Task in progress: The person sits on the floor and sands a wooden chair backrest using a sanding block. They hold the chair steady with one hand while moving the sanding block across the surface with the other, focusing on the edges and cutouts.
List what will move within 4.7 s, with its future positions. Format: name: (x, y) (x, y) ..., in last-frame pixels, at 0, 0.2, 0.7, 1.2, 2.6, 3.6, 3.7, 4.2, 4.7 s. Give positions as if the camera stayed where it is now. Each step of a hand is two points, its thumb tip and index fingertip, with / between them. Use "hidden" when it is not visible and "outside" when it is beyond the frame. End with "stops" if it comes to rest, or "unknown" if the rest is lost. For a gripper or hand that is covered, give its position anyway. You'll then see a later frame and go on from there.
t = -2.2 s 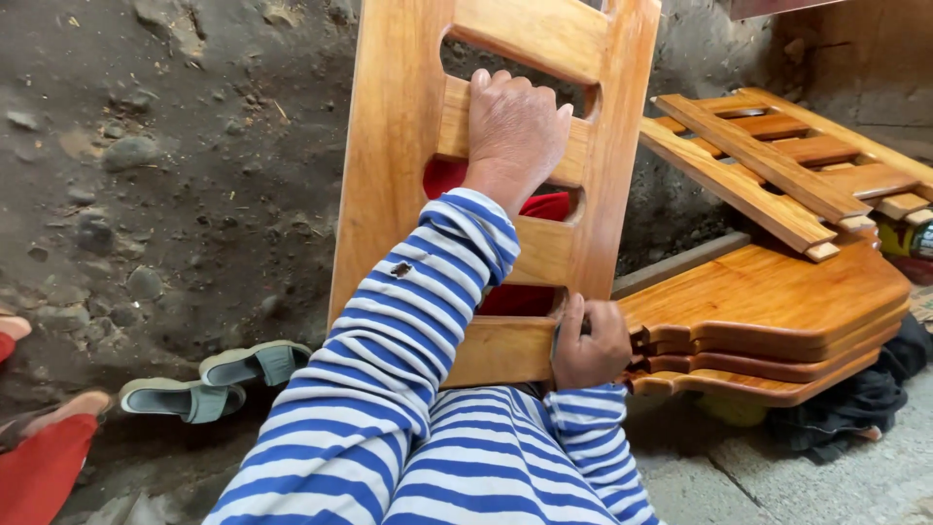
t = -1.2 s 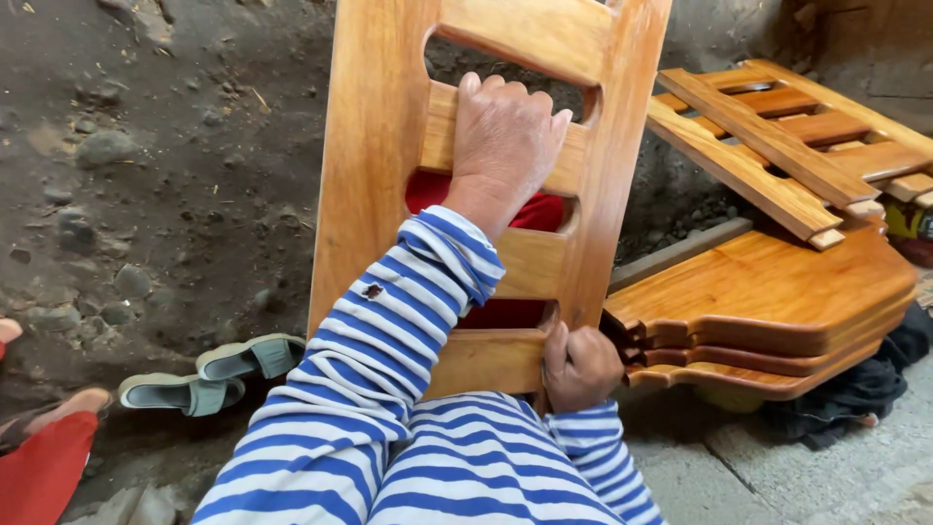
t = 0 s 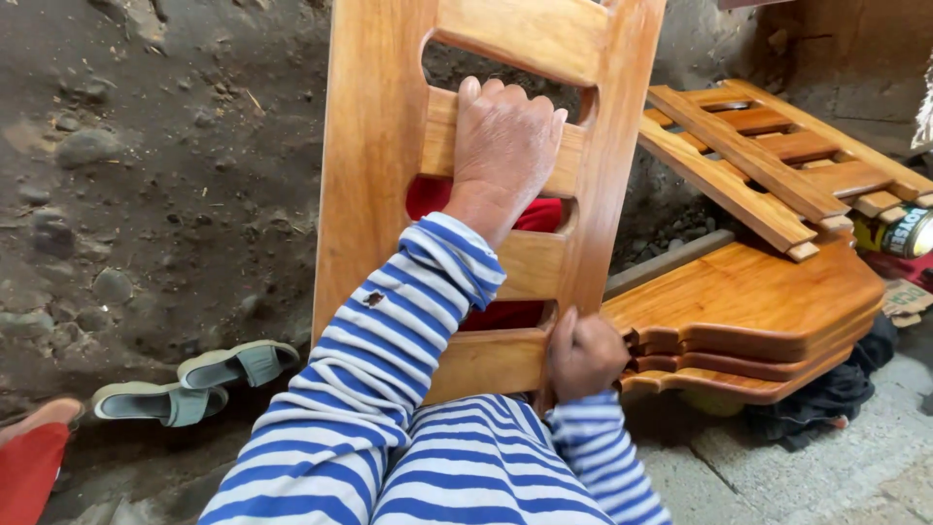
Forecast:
slatted wooden chair backrest: (478, 193) (482, 186) (482, 174) (483, 194) (494, 180) (490, 180) (488, 174) (494, 174) (478, 192)
left hand: (561, 113)/(536, 132) (568, 113)/(542, 123) (561, 97)/(531, 111) (573, 122)/(541, 132) (576, 109)/(544, 122) (573, 103)/(545, 118) (570, 96)/(539, 113) (579, 92)/(550, 116) (567, 116)/(537, 129)
right hand: (572, 310)/(573, 351) (595, 152)/(603, 205) outside (592, 186)/(596, 229) outside/(640, 43) outside/(635, 20) outside outside/(706, 9) (595, 245)/(591, 290)

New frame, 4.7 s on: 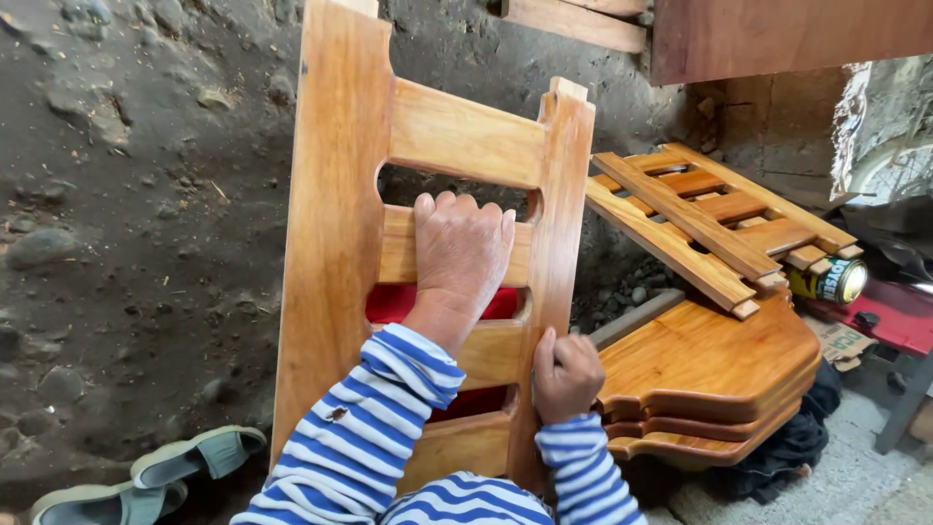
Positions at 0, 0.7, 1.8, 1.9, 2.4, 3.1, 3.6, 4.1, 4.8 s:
slatted wooden chair backrest: (437, 289) (452, 284) (444, 281) (440, 279) (441, 295) (443, 277) (451, 271) (452, 280) (444, 282)
left hand: (513, 219)/(488, 230) (527, 213)/(505, 229) (512, 206)/(490, 224) (509, 203)/(488, 220) (511, 221)/(495, 234) (511, 205)/(491, 221) (516, 199)/(496, 218) (521, 209)/(495, 224) (514, 208)/(493, 222)
right hand: (551, 329)/(551, 371) (600, 64)/(591, 109) (567, 47)/(575, 90) (567, 38)/(574, 80) (546, 368)/(549, 400) (544, 275)/(546, 309) (581, 70)/(573, 106) (560, 175)/(562, 215) (554, 178)/(560, 218)

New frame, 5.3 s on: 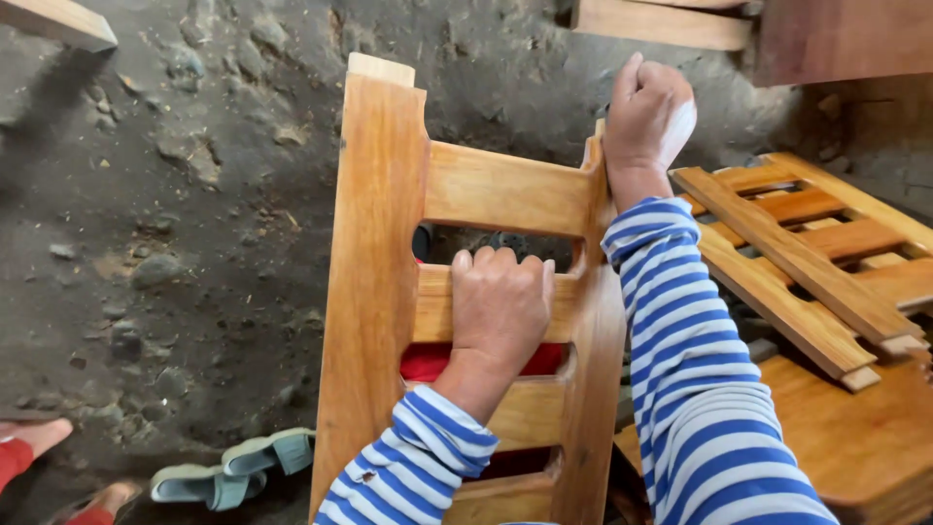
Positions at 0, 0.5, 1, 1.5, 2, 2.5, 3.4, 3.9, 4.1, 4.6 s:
left hand: (549, 265)/(528, 290) (552, 280)/(527, 285) (553, 276)/(531, 283) (537, 259)/(523, 285) (547, 279)/(531, 288) (541, 276)/(525, 283) (536, 279)/(524, 286) (543, 289)/(524, 295) (544, 275)/(528, 284) (531, 261)/(515, 284)
right hand: (640, 57)/(642, 106) (585, 457)/(588, 502) (602, 309)/(608, 351) (635, 83)/(640, 128) (565, 450)/(570, 493) (593, 292)/(602, 331) (577, 375)/(584, 414) (581, 396)/(585, 436) (599, 269)/(603, 308) (615, 67)/(618, 110)

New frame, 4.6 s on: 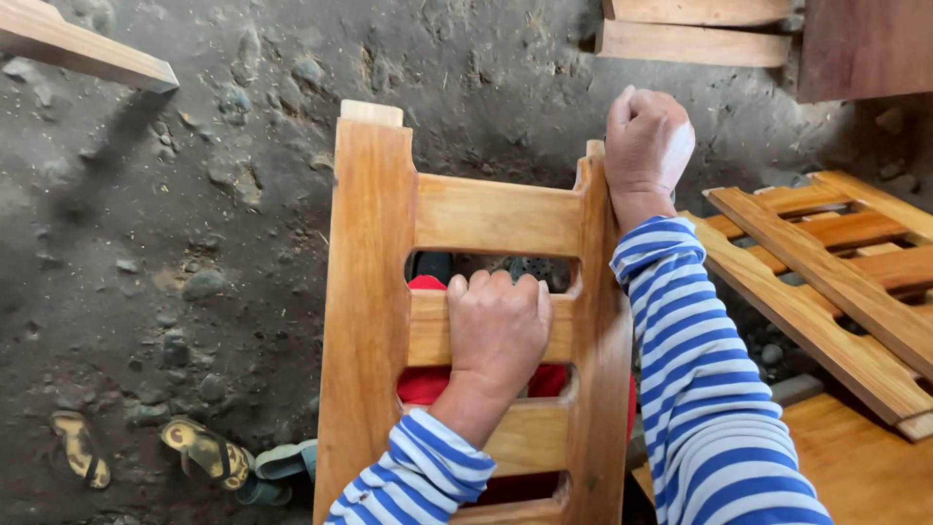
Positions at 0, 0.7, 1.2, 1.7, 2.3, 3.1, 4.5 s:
slatted wooden chair backrest: (478, 367) (482, 387) (496, 423) (507, 482) (509, 462) (504, 395) (491, 398)
gray sandpaper sanding block: hidden hidden (607, 476) (560, 469) outside outside outside
left hand: (540, 286)/(524, 309) (549, 376)/(538, 321) outside/(560, 468) outside outside (425, 484)/(403, 495) outside
right hand: (634, 92)/(636, 134) (546, 497)/outside (669, 422)/(640, 454) (624, 432)/(593, 443) (547, 498)/(525, 474) (484, 421)/(512, 413) (465, 436)/(492, 446)

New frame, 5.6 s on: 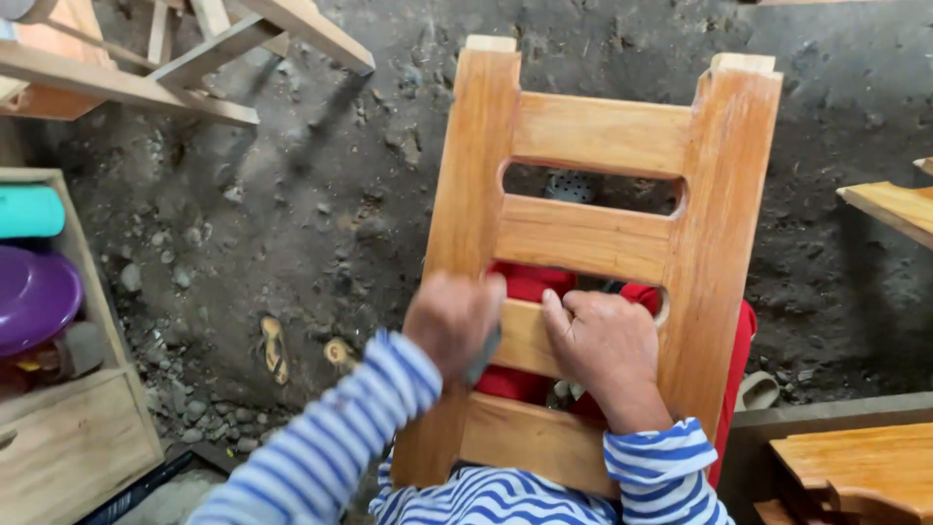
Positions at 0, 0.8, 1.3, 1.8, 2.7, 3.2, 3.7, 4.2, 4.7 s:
slatted wooden chair backrest: (579, 271) (639, 271) (621, 278) (618, 276) (634, 269) (600, 280) (629, 263) (637, 267) (597, 271)
gray sandpaper sanding block: (483, 354) (573, 98) (545, 189) (458, 469) (573, 79) (447, 473) (531, 224) (578, 47) (453, 157)
left hand: (502, 299)/(495, 292) (577, 37)/(582, 27) (561, 122)/(555, 124) (479, 394)/(488, 392) (571, 17)/(570, 31) (458, 413)/(463, 410) (555, 153)/(551, 149) (527, 47)/(540, 47) (416, 91)/(438, 74)
right hand: (540, 300)/(574, 329) (599, 298)/(622, 338) (587, 302)/(614, 335) (580, 307)/(600, 329) (592, 297)/(620, 333) (564, 310)/(593, 336) (592, 288)/(611, 323) (595, 291)/(620, 333) (565, 291)/(587, 321)

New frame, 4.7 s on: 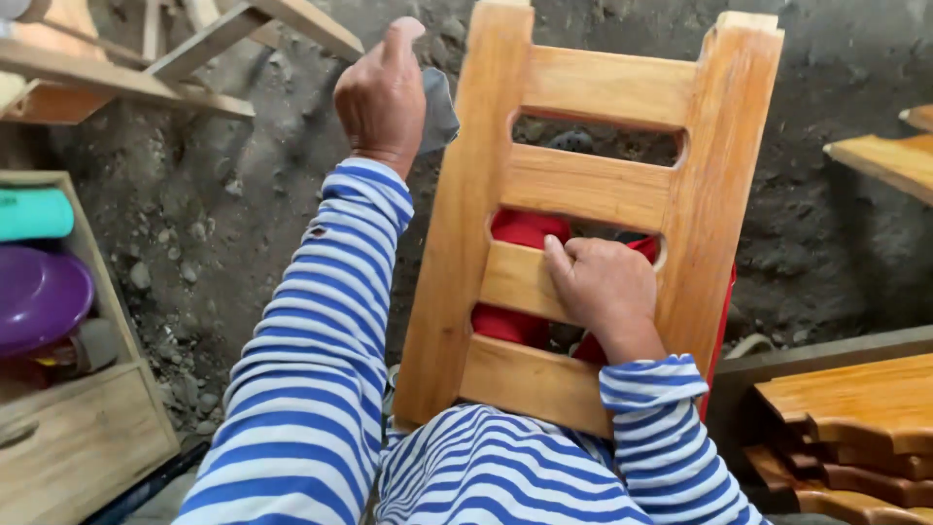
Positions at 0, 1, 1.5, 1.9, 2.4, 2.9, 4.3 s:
slatted wooden chair backrest: (579, 222) (581, 252) (574, 243) (574, 243) (573, 241) (577, 229) (579, 242)
gray sandpaper sanding block: (434, 112) (453, 307) (500, 330) (533, 333) (522, 301) (621, 311) (603, 321)
left hand: (395, 49)/(415, 29) (478, 272)/(509, 258) (532, 283)/(543, 253) (504, 297)/(546, 304) (518, 305)/(530, 293) (643, 351)/(657, 321) (622, 357)/(641, 340)
right hand: (548, 241)/(572, 273) (580, 325)/(582, 311) (493, 360)/(520, 309) (550, 311)/(567, 316) (696, 309)/(688, 297) (711, 306)/(707, 294) (672, 310)/(669, 294)

